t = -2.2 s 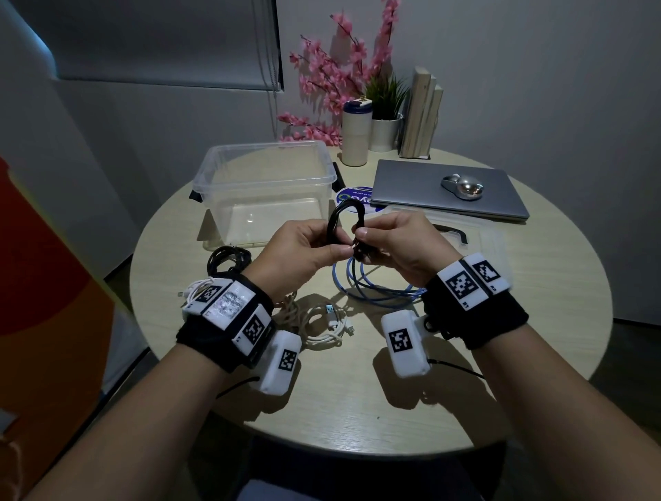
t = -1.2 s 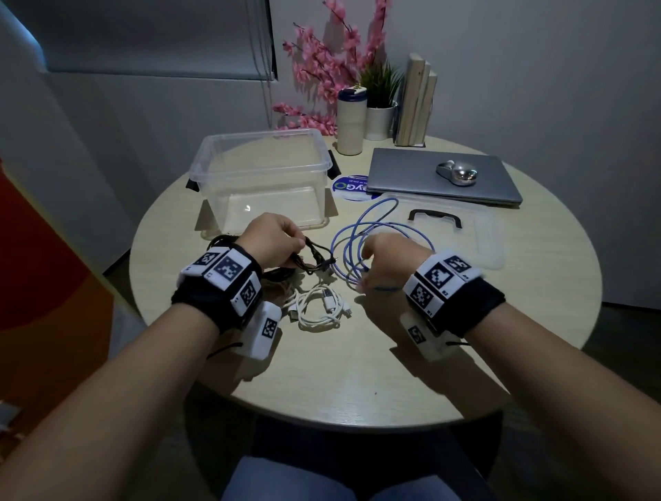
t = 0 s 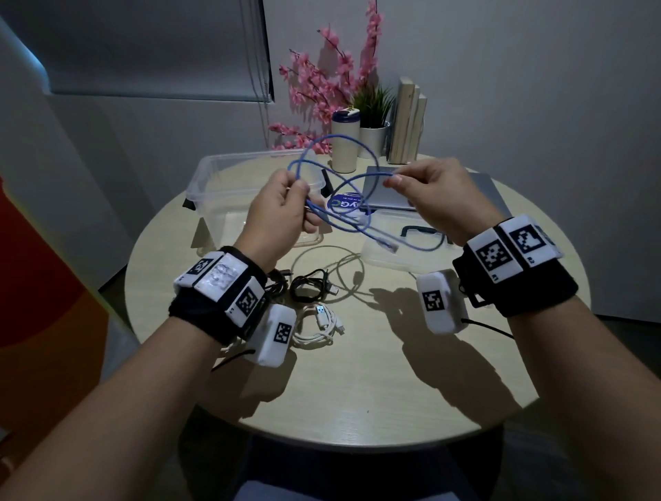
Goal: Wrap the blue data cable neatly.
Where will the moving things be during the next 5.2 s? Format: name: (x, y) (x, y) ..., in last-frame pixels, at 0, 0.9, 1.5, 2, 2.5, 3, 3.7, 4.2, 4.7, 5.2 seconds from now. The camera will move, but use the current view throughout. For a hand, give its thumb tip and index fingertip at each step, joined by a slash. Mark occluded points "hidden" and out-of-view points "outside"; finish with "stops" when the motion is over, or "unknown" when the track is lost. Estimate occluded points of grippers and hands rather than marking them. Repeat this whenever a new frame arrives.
blue data cable: (346, 194) (318, 214) (322, 212) (328, 227) (328, 227) (334, 242) (351, 276) (371, 251) (364, 226) (380, 214)
left hand: (300, 181)/(309, 191) (276, 183)/(292, 191) (291, 182)/(303, 190) (302, 210)/(296, 170) (300, 178)/(278, 154) (312, 209)/(322, 211) (340, 210)/(346, 192) (330, 215)/(344, 179) (336, 202)/(314, 196) (380, 271)/(385, 271)
right hand: (390, 172)/(381, 179) (393, 213)/(377, 207) (336, 229)/(330, 237) (381, 172)/(364, 180) (370, 182)/(355, 182) (396, 178)/(385, 165) (372, 197)/(363, 210) (371, 205)/(350, 207) (397, 168)/(390, 184) (424, 139)/(415, 156)

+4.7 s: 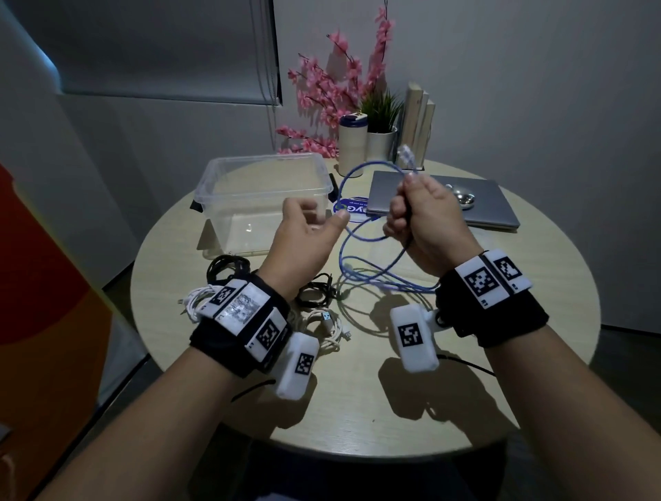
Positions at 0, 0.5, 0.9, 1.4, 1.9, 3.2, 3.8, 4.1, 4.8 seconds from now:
blue data cable: (374, 232) (390, 221) (367, 214) (363, 219) (365, 221) (360, 261) (355, 256) (356, 256) (367, 265)
left hand: (345, 208)/(323, 201) (389, 278)/(393, 278) (334, 228)/(337, 235) (318, 224)/(324, 217) (267, 186)/(276, 190) (329, 227)/(337, 217) (314, 218)/(323, 190) (324, 208)/(333, 193) (333, 211)/(332, 225)
right hand: (407, 175)/(400, 191) (436, 146)/(426, 163) (422, 141)/(425, 166) (415, 155)/(404, 178) (410, 185)/(405, 210) (404, 179)/(396, 199) (387, 181)/(376, 202) (392, 171)/(380, 193) (395, 180)/(388, 200)

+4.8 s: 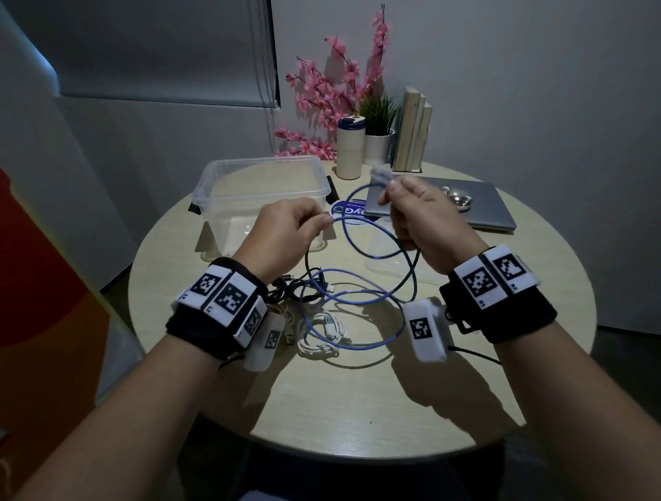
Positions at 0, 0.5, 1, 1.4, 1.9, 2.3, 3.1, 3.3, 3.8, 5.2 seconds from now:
blue data cable: (364, 267) (364, 258) (356, 271) (360, 253) (364, 262) (363, 266) (379, 238) (391, 228) (378, 240) (365, 221)
left hand: (331, 213)/(330, 227) (333, 219)/(338, 219) (332, 205)/(344, 195) (334, 217)/(339, 212) (327, 204)/(337, 190) (347, 206)/(366, 187) (380, 266)/(360, 256) (367, 283)/(363, 284) (358, 242)/(349, 229) (317, 199)/(339, 201)
right hand: (391, 183)/(384, 203) (398, 176)/(394, 200) (371, 184)/(375, 217) (390, 171)/(390, 203) (381, 181)/(385, 211) (375, 175)/(379, 211) (421, 146)/(426, 181) (445, 132)/(442, 172) (392, 171)/(399, 203) (386, 180)/(378, 190)

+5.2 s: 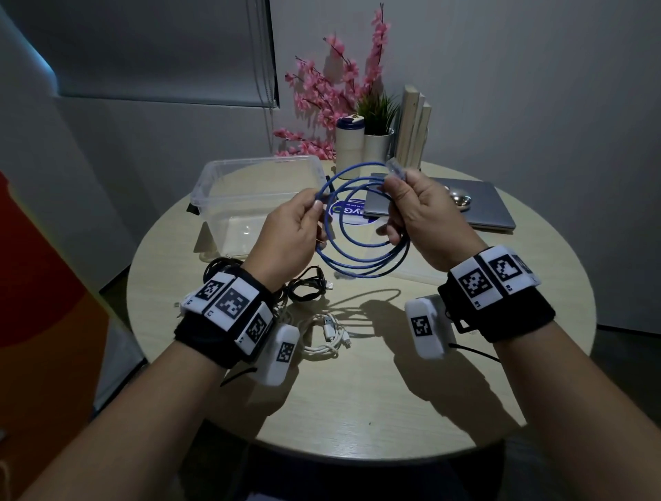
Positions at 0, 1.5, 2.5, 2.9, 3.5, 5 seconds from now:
blue data cable: (364, 221) (359, 225) (377, 186) (382, 194) (383, 214) (357, 245)
left hand: (316, 200)/(337, 201) (337, 228)/(338, 201) (297, 186)/(318, 199) (312, 205)/(325, 224) (297, 192)/(307, 202) (352, 212)/(357, 198)
right hand: (385, 180)/(377, 190) (370, 191)/(363, 199) (414, 156)/(403, 171) (417, 157)/(414, 176) (410, 162)/(411, 186) (363, 197)/(363, 209)

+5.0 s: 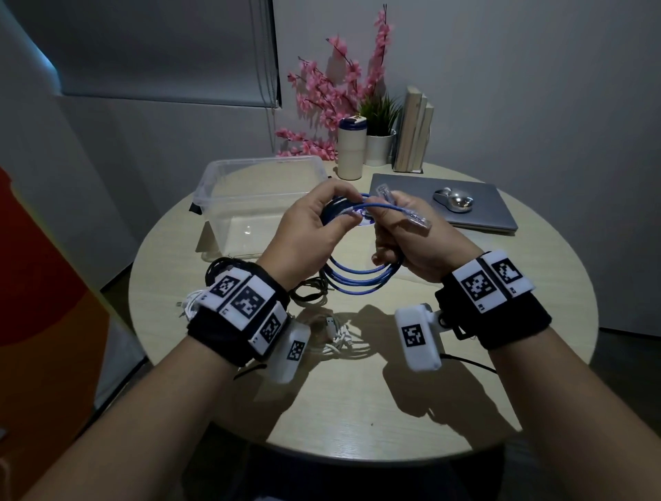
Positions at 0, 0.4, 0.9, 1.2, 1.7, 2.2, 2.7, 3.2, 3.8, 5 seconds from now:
blue data cable: (360, 246) (361, 243) (362, 227) (355, 231) (354, 241) (354, 250) (354, 246) (357, 248) (356, 251) (351, 280)
left hand: (355, 213)/(361, 199) (334, 171)/(337, 176) (297, 203)/(308, 208) (324, 204)/(339, 207) (349, 211)/(351, 206) (319, 163)/(315, 160) (323, 208)/(335, 215) (350, 208)/(345, 200) (355, 216)/(349, 215) (338, 234)/(331, 225)
right hand: (366, 198)/(366, 210) (364, 209)/(364, 220) (379, 188)/(373, 196) (370, 188)/(364, 195) (365, 198)/(363, 212) (363, 216)/(368, 231) (363, 207)/(357, 220) (364, 205)/(356, 215) (363, 223)/(361, 229) (344, 251)/(332, 240)

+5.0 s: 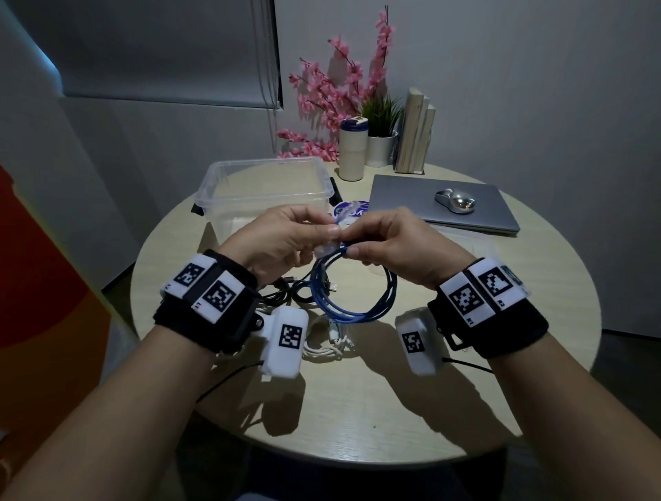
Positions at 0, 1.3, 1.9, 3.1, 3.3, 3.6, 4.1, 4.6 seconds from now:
blue data cable: (353, 282) (359, 264) (359, 258) (356, 260) (356, 254) (358, 256) (329, 287) (332, 280)
left hand: (341, 235)/(334, 226) (348, 235)/(347, 221) (340, 220)/(349, 211) (332, 223)/(338, 222) (329, 217)/(342, 216) (332, 223)/(337, 221) (328, 266)/(319, 249) (276, 299)/(278, 302)
right hand: (347, 252)/(335, 241) (360, 227)/(363, 225) (358, 225)/(357, 211) (348, 228)/(351, 225) (350, 214)/(346, 216) (354, 213)/(345, 208) (335, 252)/(328, 243) (339, 246)/(339, 245)

